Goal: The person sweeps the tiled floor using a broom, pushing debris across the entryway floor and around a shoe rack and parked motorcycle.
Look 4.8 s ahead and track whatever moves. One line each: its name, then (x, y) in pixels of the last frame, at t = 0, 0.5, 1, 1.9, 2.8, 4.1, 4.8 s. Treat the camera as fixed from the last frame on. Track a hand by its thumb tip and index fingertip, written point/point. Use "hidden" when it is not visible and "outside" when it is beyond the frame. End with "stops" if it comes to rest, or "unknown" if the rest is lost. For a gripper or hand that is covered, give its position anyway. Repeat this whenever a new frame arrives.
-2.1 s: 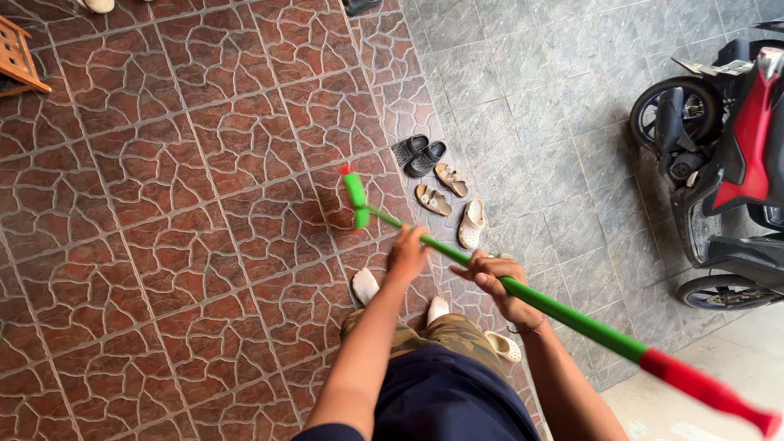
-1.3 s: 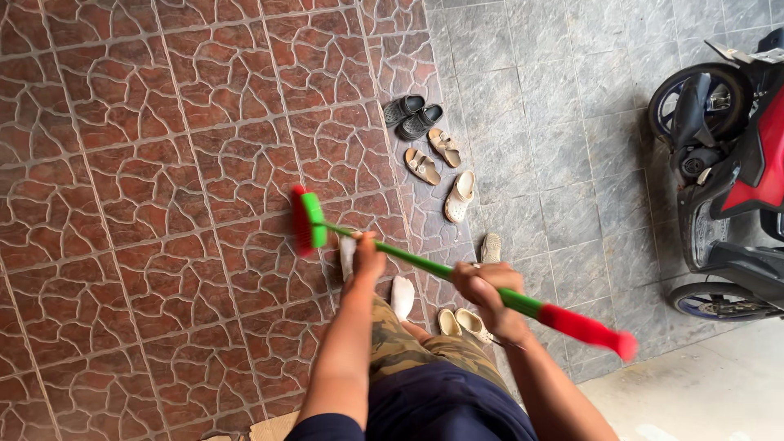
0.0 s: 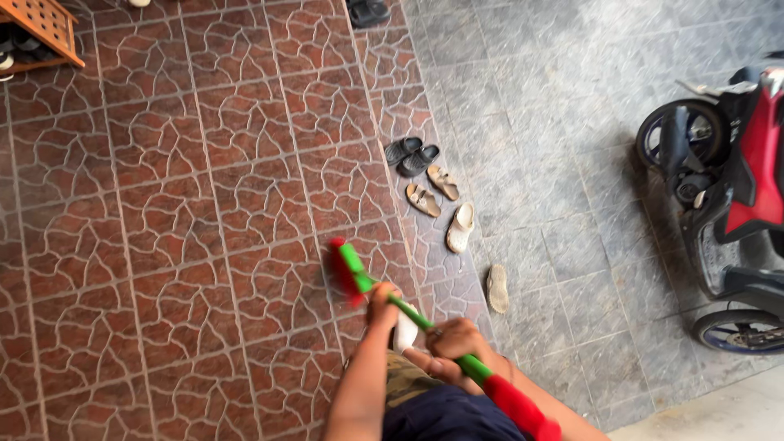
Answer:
green and red broom: (401, 305) (432, 264) (321, 298) (356, 144) (344, 133) (341, 60) (284, 36)
left hand: (400, 288)/(395, 285) (424, 254)/(419, 250) (311, 293)/(311, 296) (370, 165)/(365, 169) (377, 155)/(372, 152) (369, 100)/(366, 96) (294, 94)/(290, 88)
right hand: (432, 361)/(461, 364) (518, 332)/(530, 336) (378, 298)/(396, 307) (411, 112)/(436, 135) (293, 129)/(332, 133) outside/(360, 9) outside

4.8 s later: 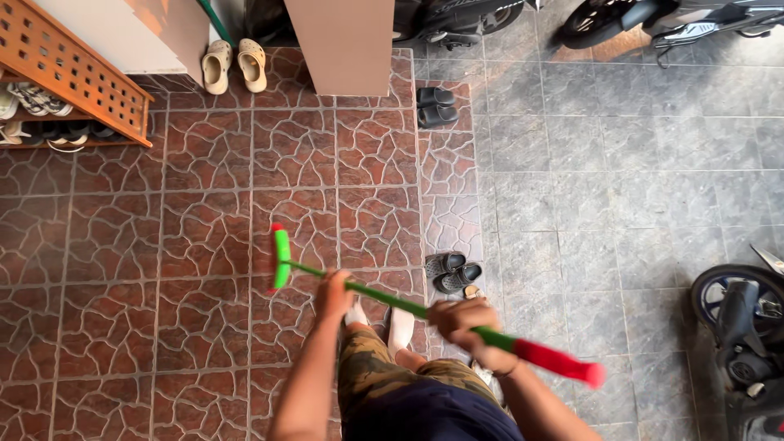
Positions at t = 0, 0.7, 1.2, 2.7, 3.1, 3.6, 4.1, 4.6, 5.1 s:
green and red broom: (359, 288) (449, 263) (391, 255) (324, 172) (316, 173) (357, 131) (336, 94) (440, 71) (410, 41)
left hand: (352, 283)/(350, 275) (457, 260)/(455, 251) (388, 255)/(383, 261) (338, 188)/(329, 181) (335, 185)/(328, 181) (388, 148)/(385, 141) (337, 123)/(333, 114) (450, 101)/(448, 95) (407, 84)/(406, 81)
right hand: (458, 336)/(471, 344) (475, 343)/(502, 348) (500, 290)/(512, 307) (325, 156)/(347, 174) (302, 152)/(315, 161) (293, 140)/(311, 140) (352, 50)/(365, 72) (424, 30)/(442, 34) outside/(453, 4)

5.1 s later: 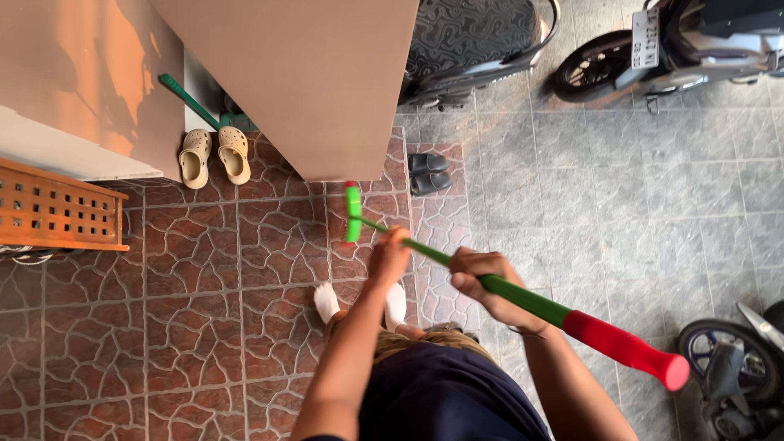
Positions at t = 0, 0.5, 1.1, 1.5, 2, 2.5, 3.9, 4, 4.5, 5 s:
green and red broom: (414, 245) (401, 271) (421, 251) (414, 264) (467, 253) (367, 274) outside outside (156, 411) (191, 404)
left hand: (408, 242)/(406, 239) (400, 261)/(400, 252) (413, 245)/(413, 240) (409, 263)/(407, 255) (463, 245)/(459, 240) (372, 250)/(368, 246) outside (249, 418)/(236, 424) (208, 405)/(199, 373) (231, 372)/(220, 373)
right hand: (450, 279)/(470, 292) (403, 307)/(429, 313) (448, 302)/(473, 310) (425, 297)/(451, 306) (474, 293)/(499, 301) (379, 339)/(402, 327) outside outside outside (112, 436)/(144, 400)

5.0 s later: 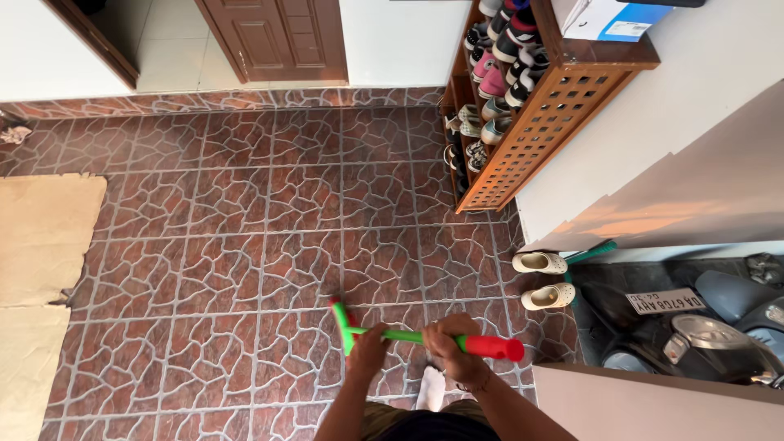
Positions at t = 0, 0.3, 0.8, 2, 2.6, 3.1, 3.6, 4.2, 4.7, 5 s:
green and red broom: (394, 336) (345, 345) (336, 324) (276, 341) (247, 337) (273, 291) (227, 341) (281, 222) (284, 247) (264, 359)
left hand: (390, 337)/(388, 326) (341, 345)/(338, 337) (335, 323)/(336, 313) (293, 342)/(290, 334) (280, 333)/(278, 322) (302, 295)/(299, 285) (238, 353)/(236, 346) (303, 235)/(299, 228) (302, 267)/(296, 261) (280, 372)/(272, 370)
right hand: (431, 337)/(449, 350) (380, 337)/(395, 353) (354, 327)/(371, 343) (282, 316)/(306, 331) (202, 351)/(243, 357) (229, 283)/(254, 294) (243, 287)/(263, 298) (254, 223)/(273, 213) (278, 187)/(298, 198) (259, 303)/(280, 307)

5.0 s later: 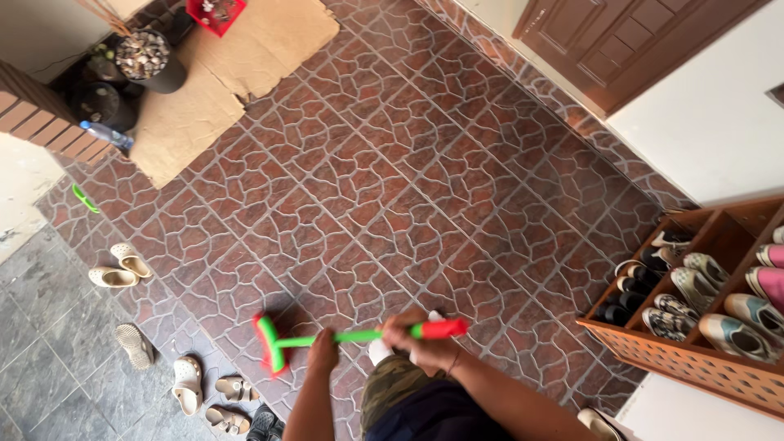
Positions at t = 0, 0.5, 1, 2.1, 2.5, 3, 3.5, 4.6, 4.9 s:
green and red broom: (345, 337) (370, 313) (448, 265) (564, 216) (648, 182) (636, 164) (574, 184) (736, 192) (682, 197)
left hand: (339, 335)/(336, 327) (370, 305)/(369, 296) (451, 257)/(449, 247) (519, 227)/(524, 214) (606, 197)/(615, 184) (580, 190)/(586, 180) (526, 204)/(524, 200) (668, 214)/(673, 208) (624, 219)/(624, 212)
right hand: (392, 328)/(402, 342) (399, 346)/(399, 334) (437, 330)/(459, 330) (665, 234)/(667, 252) (708, 189)/(726, 206) (743, 122)/(732, 146) (686, 141)/(685, 168) outside outside

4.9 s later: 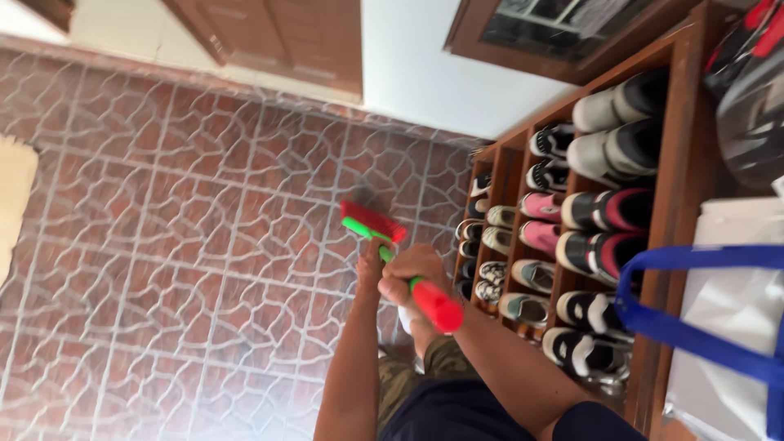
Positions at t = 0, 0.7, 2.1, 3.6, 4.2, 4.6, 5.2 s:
green and red broom: (386, 256) (291, 430) (356, 174) (337, 138) (292, 116) (247, 228) (215, 152)
left hand: (390, 249)/(385, 244) (292, 414)/(289, 405) (367, 179)/(360, 173) (350, 142)/(345, 136) (314, 137)/(306, 126) (263, 241)/(258, 237) (254, 172)/(244, 162)
right hand: (375, 287)/(400, 287) (315, 437)/outside (351, 161)/(373, 181) (366, 141)/(389, 160) (297, 34)/(324, 68) (260, 151)/(277, 176) (189, 52)/(228, 73)

